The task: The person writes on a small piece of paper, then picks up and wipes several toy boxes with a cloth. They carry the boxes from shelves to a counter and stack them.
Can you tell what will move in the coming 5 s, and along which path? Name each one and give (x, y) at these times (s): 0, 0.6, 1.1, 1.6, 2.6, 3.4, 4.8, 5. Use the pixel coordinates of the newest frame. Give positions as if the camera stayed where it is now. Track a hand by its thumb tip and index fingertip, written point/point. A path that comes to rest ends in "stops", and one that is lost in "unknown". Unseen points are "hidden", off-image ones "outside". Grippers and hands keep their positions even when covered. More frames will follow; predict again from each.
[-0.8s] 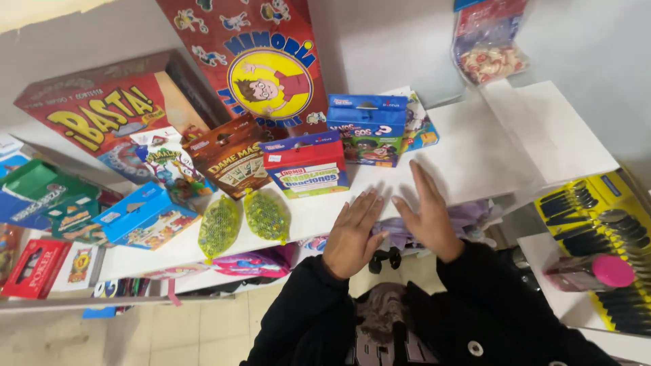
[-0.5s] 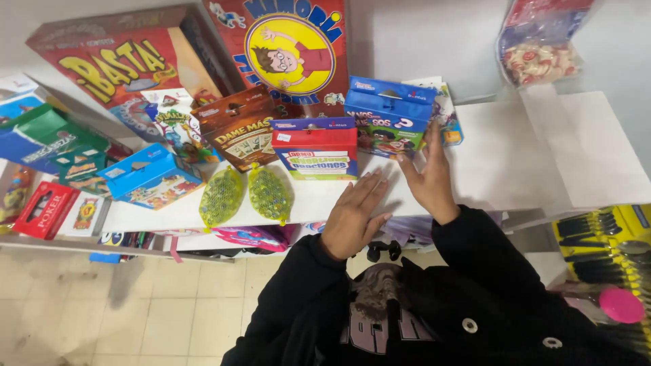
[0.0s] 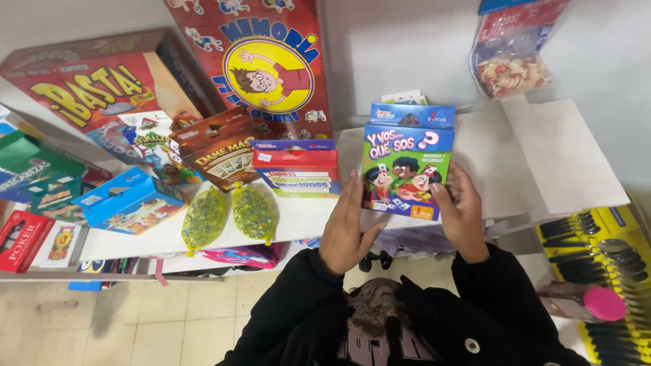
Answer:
blue and green card game box: (406, 168) (357, 228) outside outside hidden hidden hidden hidden
left hand: (382, 224)/(357, 178) (338, 277)/(313, 230) outside outside unknown
right hand: (434, 186)/(442, 160) (404, 230)/(405, 203) (327, 361)/(295, 316) outside unknown

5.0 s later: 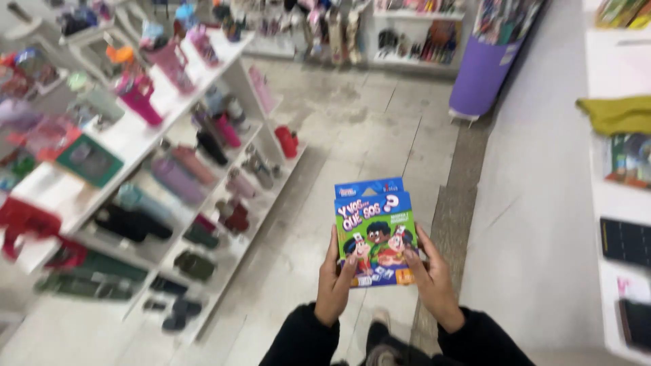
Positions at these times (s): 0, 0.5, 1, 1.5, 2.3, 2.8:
blue and green card game box: (375, 237) (432, 102) (509, 41) (576, 4) (606, 6) (612, 5)
left hand: (351, 261)/(335, 229) (410, 107)/(406, 91) (484, 44)/(491, 28) (562, 5)/outside outside (597, 2)/outside
right hand: (408, 251)/(416, 227) (447, 116)/(462, 105) (511, 54)/(534, 46) (569, 17)/(589, 13) (583, 15)/(630, 15) (588, 16)/(647, 9)

